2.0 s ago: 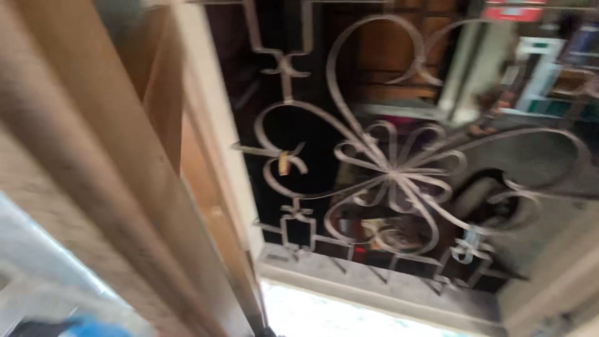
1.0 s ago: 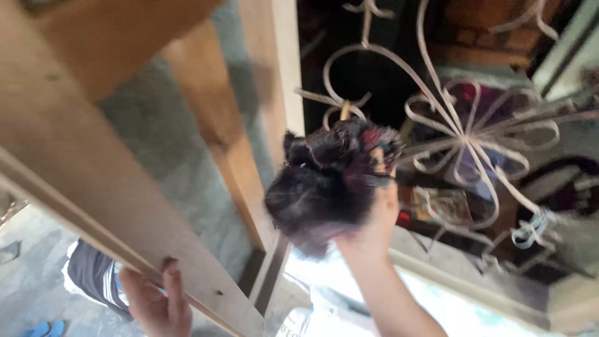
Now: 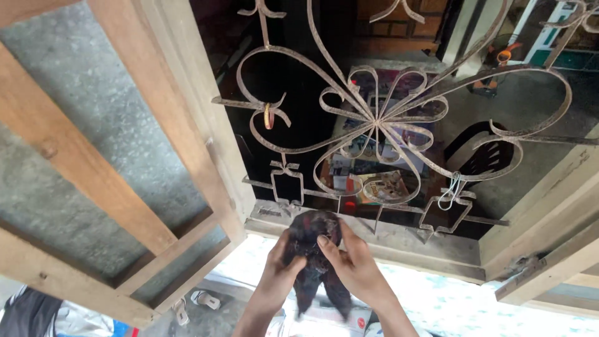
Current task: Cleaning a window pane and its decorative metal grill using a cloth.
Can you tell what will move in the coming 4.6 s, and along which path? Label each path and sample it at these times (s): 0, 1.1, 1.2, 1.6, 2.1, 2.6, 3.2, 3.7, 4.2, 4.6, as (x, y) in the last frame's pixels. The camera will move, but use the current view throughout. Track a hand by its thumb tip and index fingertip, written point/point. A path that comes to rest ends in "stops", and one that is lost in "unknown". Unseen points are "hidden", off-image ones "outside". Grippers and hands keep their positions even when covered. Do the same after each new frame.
dark purple cloth: (315, 251) (350, 56) (326, 53) outside outside outside outside outside outside outside
left hand: (308, 258)/(305, 229) (306, 39)/(315, 33) (302, 33)/(317, 30) (300, 23)/(312, 18) (295, 15)/(307, 21) (296, 16)/(305, 21) (300, 20)/(310, 22) (303, 25)/(311, 26) (305, 29)/(312, 33) (332, 56)/(330, 41)
right hand: (322, 238)/(318, 225) (344, 76)/(362, 44) (330, 86)/(337, 58) (357, 11)/outside outside outside outside outside outside (264, 2)/outside

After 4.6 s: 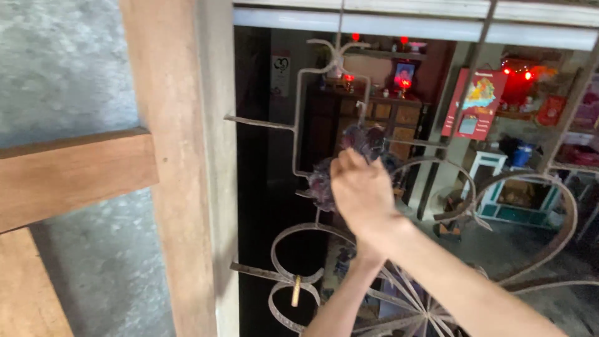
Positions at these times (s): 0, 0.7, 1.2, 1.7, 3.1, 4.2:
dark purple cloth: (351, 154) (300, 125) (303, 161) (329, 210) (323, 209) (338, 243)
left hand: (384, 216)/(380, 201) (392, 208)/(391, 206) (384, 208)/(388, 198) (367, 276)/(349, 238) (319, 243)/(317, 219) (349, 271)/(341, 246)
right hand: (345, 185)/(343, 167) (314, 142)/(324, 113) (346, 174)/(331, 142) (355, 209)/(341, 187) (349, 173)/(355, 127) (353, 180)/(363, 137)

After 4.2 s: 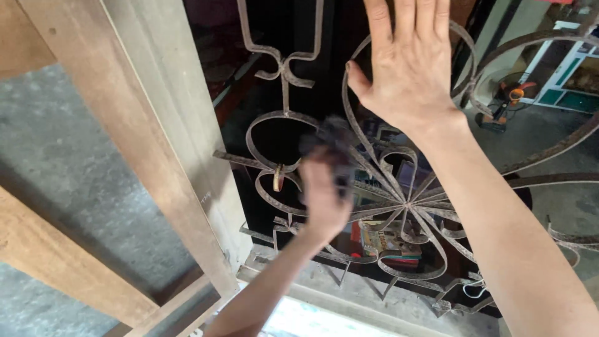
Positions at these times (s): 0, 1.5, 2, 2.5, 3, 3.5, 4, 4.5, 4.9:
dark purple cloth: (333, 150) (241, 205) (260, 217) (278, 198) (301, 198) (288, 241) (287, 261) (361, 195) (323, 215)
left hand: (344, 181)/(335, 153) (252, 213)/(231, 193) (257, 217)/(244, 199) (281, 200)/(277, 197) (312, 214)/(304, 199) (273, 226)/(271, 219) (274, 235)/(276, 230) (356, 221)/(362, 198) (325, 219)/(322, 205)
right hand: (356, 67)/outside (377, 73)/(394, 23) (386, 67)/(399, 58) (392, 65)/(399, 73) (373, 70)/(388, 52) (383, 200)/(394, 173) (381, 201)/(397, 173) (386, 197)/(396, 169) (386, 197)/(395, 169)

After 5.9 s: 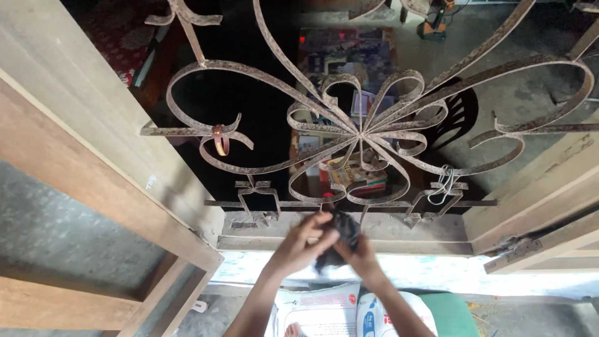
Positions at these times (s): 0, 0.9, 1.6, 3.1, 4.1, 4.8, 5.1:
dark purple cloth: (339, 239) (346, 175) (296, 258) (340, 177) (375, 197) (372, 176) (380, 199)
left hand: (328, 226)/(325, 208) (286, 160)/(284, 148) (285, 171)/(287, 151) (283, 165)/(282, 142) (316, 208)/(310, 186) (345, 235)/(349, 224) (349, 241)/(352, 231)
right hand: (336, 240)/(342, 224) (326, 199)/(342, 171) (299, 245)/(304, 238) (345, 193)/(349, 176) (379, 204)/(383, 199) (389, 195)/(382, 179) (385, 227)/(385, 219)

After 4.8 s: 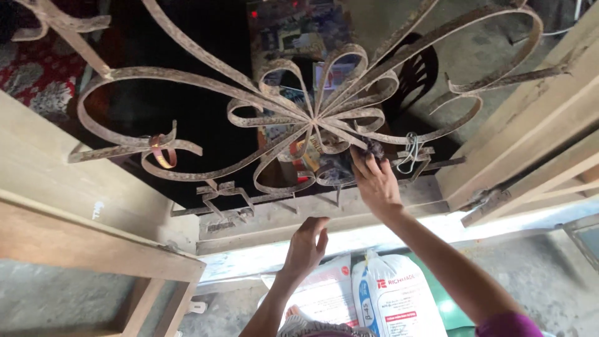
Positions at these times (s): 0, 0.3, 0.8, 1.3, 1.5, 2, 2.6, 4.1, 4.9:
dark purple cloth: (344, 164) (358, 186) (369, 177) (386, 145) (375, 179) (353, 157) (331, 170) outside outside
left hand: (324, 234)/(326, 221) (329, 239)/(331, 228) (337, 245)/(340, 236) (354, 232)/(357, 216) (346, 215)/(342, 193) (332, 206)/(328, 188) (330, 203)/(306, 169) outside outside
right hand: (365, 181)/(356, 165) (367, 214)/(366, 206) (372, 196)/(380, 183) (383, 166)/(402, 140) (389, 193)/(389, 177) (358, 171)/(361, 152) (341, 182)/(340, 163) (349, 81)/(370, 44) (362, 84)/(416, 27)

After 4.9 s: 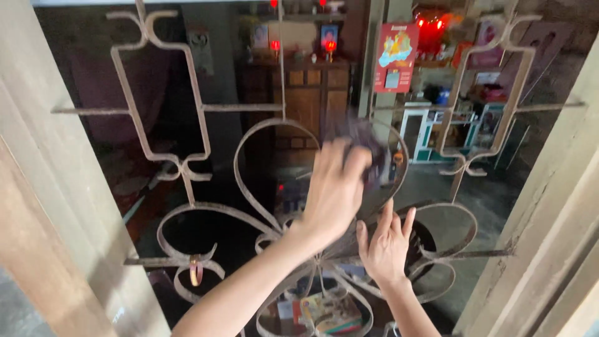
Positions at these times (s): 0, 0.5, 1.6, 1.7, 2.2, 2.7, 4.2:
dark purple cloth: (360, 150) (342, 150) (277, 110) (271, 104) (258, 17) (192, 67) (167, 138)
left hand: (355, 177)/(366, 155) (329, 190)/(339, 174) (271, 114)/(273, 97) (265, 118)/(269, 96) (249, 54)/(230, 14) (202, 113)/(189, 76) (151, 152)/(150, 120)
right hand: (361, 224)/(394, 199) (373, 221)/(404, 196) (277, 141)/(301, 96) (278, 141)/(298, 103) (264, 153)/(280, 120) (264, 154)/(281, 113) (278, 152)/(291, 127)

